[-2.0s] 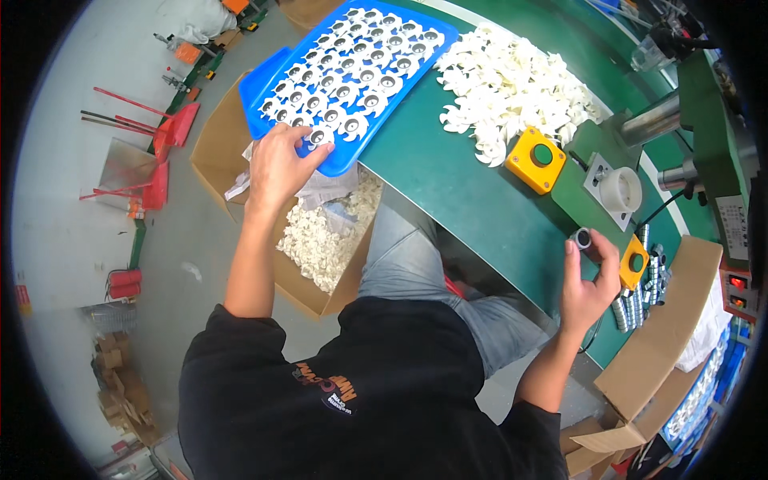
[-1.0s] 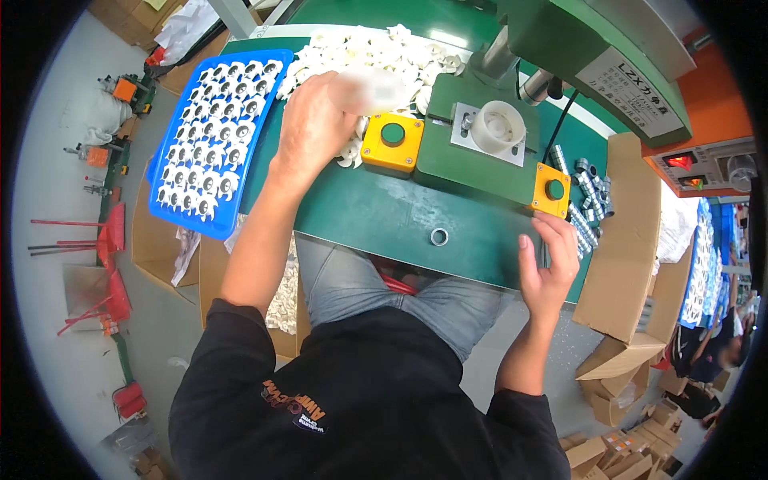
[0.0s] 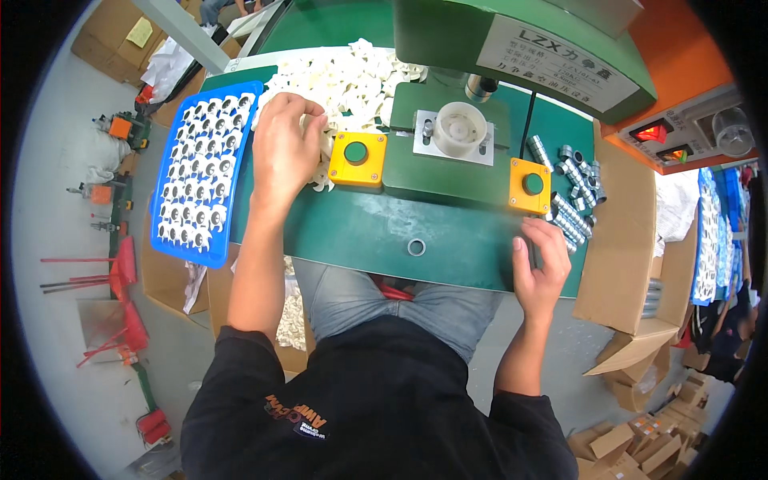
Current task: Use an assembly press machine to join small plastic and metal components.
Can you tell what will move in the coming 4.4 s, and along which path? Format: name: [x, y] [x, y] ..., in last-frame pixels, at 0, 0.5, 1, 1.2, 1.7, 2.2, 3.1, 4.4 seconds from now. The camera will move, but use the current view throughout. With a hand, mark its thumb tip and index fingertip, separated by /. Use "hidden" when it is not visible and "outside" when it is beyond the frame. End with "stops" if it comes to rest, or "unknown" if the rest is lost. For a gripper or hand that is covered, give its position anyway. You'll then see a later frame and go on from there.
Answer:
short stack of metal rings: [416, 247] [416, 247] [416, 247] [416, 247] [416, 247] [416, 247] [448, 250] [494, 155]
white plastic fan impeller: [314, 121] [464, 123] [460, 122] [461, 122] [459, 124] [459, 124] [459, 124] [213, 241]
left hand: [323, 120]/[316, 113] [451, 139]/[454, 131] [447, 143]/[452, 132] [450, 144]/[454, 133] [397, 149]/[395, 128] [366, 169]/[366, 158] [447, 128]/[429, 100] [220, 253]/[205, 236]

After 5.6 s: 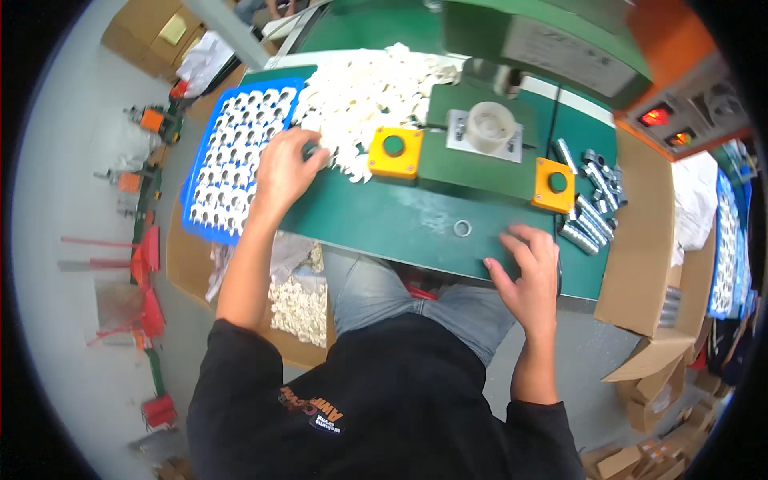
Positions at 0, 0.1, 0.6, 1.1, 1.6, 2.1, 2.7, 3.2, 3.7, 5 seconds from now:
crumpled newspaper sheet: [289, 254] [289, 254] [289, 254] [289, 254] [289, 254] [289, 254] [289, 254] [274, 252] hidden [278, 273]
white plastic fan impeller: hidden [311, 141] [504, 124] [497, 114] stops
left hand: [321, 153]/[311, 139] [309, 151]/[303, 143] [471, 139]/[480, 134] [465, 156]/[476, 139] [404, 164]/[401, 148] [385, 188]/[380, 163] [261, 184]/[252, 163] [270, 260]/[267, 258] [319, 262]/[323, 262] [266, 274]/[266, 271]
right hand: [490, 264]/[504, 239] [500, 268]/[515, 247] [504, 269]/[518, 253] [516, 260]/[529, 246] [542, 204]/[564, 183] [547, 202]/[566, 182] [536, 183]/[555, 157] [564, 187]/[574, 162] [543, 194]/[559, 172] [605, 172]/[614, 160]

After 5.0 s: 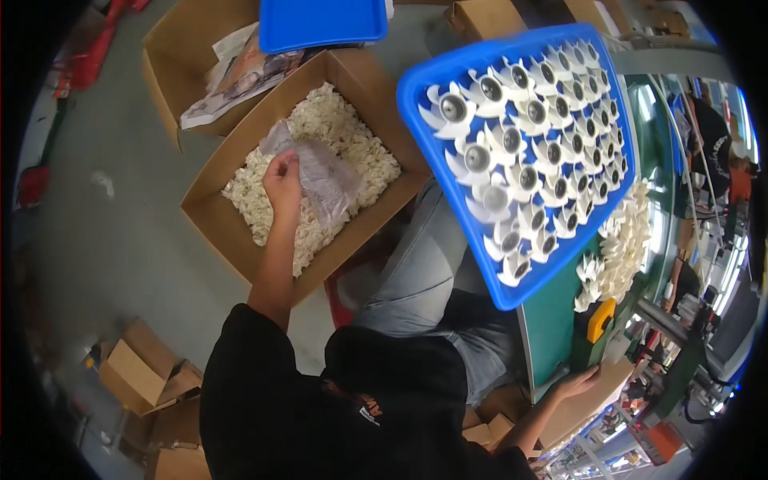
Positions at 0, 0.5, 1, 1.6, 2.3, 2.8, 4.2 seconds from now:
crumpled newspaper sheet: [314, 172] [340, 292] [689, 118] [548, 120] [608, 216] [495, 34] [620, 196]
left hand: [294, 155]/[295, 150] [283, 371]/[292, 291] unknown
right hand: [597, 368]/[601, 362] [591, 354]/[598, 349] [582, 357]/[594, 350] stops

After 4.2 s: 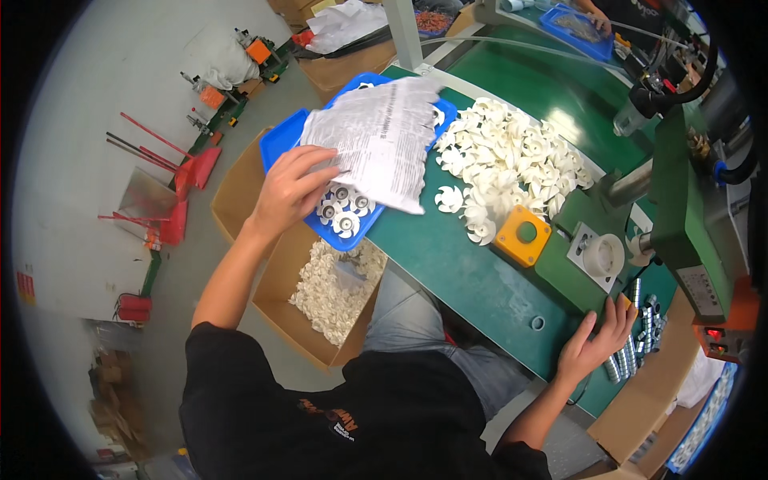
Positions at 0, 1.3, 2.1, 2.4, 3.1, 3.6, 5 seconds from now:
crumpled newspaper sheet: [374, 139] [357, 147] [369, 149] stops
short stack of metal rings: [536, 323] [536, 323] [536, 323] [536, 323] [536, 323] [539, 326] [629, 292]
white plastic fan impeller: [640, 250] [640, 250] [640, 250] [640, 250] [640, 250] [640, 250] [362, 81]
left hand: [322, 183]/[335, 171] [337, 216]/[333, 187] [469, 249]/[496, 226] [496, 251]/[526, 230] [514, 259]/[538, 246] [571, 257]/[583, 234] [370, 87]/[359, 72]
right hand: [595, 314]/[612, 300] [595, 313]/[613, 297] [586, 309]/[607, 296] [586, 321]/[615, 307] [564, 329]/[600, 316] [528, 329]/[546, 314] [619, 312]/[639, 292]

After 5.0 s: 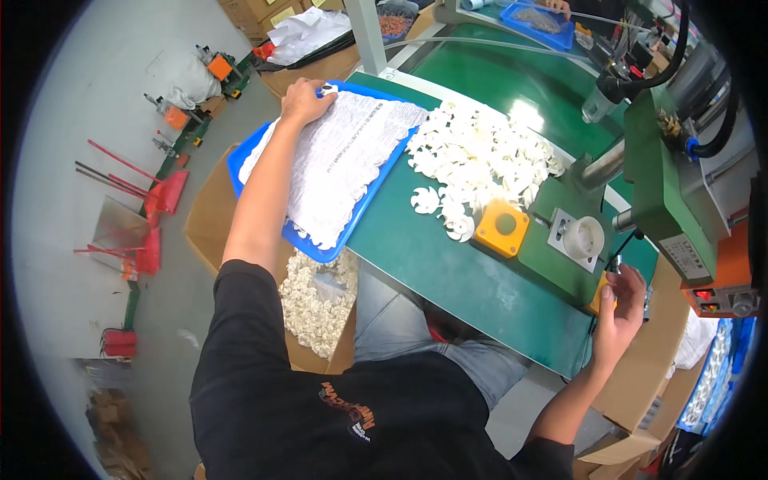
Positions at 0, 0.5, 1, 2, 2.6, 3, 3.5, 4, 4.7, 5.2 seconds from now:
taller stack of metal rings: hidden hidden [614, 256] [606, 219] [570, 289] [523, 304] [529, 305] stops
white plastic fan impeller: hidden hidden hidden hidden hidden [468, 164] [569, 213] [585, 229] stops
left hand: [334, 95]/[322, 81] [330, 88]/[318, 74] [485, 213]/[496, 190] [496, 247]/[508, 230] [488, 167]/[492, 151] [464, 174]/[473, 158] [568, 221]/[585, 208] [572, 242]/[589, 236] [569, 231]/[575, 225] [488, 238]/[495, 218]
right hand: [605, 289]/[622, 267] [630, 294]/[644, 283] [613, 266]/[621, 258] [591, 226]/[616, 211] [552, 294]/[580, 279] [511, 312]/[526, 297] [551, 308]/[584, 285] [577, 315]/[596, 306] [593, 311]/[610, 303] [588, 305]/[608, 291]

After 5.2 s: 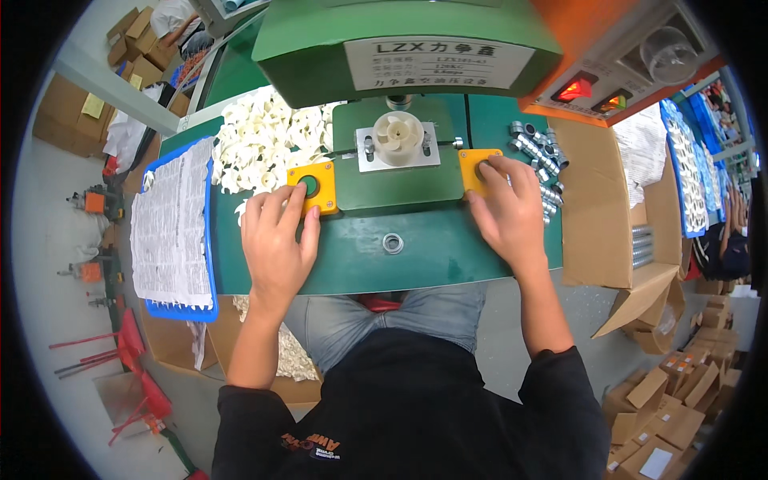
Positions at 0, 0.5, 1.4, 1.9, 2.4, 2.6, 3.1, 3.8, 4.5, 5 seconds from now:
taller stack of metal rings: [392, 244] [392, 244] [454, 181] [400, 101] [404, 248] [386, 270] [384, 257] stops
white plastic fan impeller: [397, 132] [397, 132] [400, 97] [243, 134] [173, 184] [162, 178] [159, 178] [151, 179] stops
white plastic fan impeller: hidden hidden hidden hidden hidden hidden hidden [257, 150] [408, 129] [410, 130]
left hand: [312, 208]/[303, 187] [323, 202]/[306, 184] [421, 118]/[380, 79] [265, 144]/[238, 121] [188, 183]/[171, 178] [177, 174]/[161, 172] [196, 171]/[186, 157] [249, 159]/[246, 147] [383, 155]/[396, 145] [398, 121]/[394, 118]
right hand: [474, 195]/[485, 167] [475, 197]/[487, 163] [435, 191]/[453, 169] [387, 114]/[408, 89] [410, 251]/[413, 228] [399, 273]/[388, 254] [398, 266]/[387, 240] [411, 266]/[412, 239] unknown

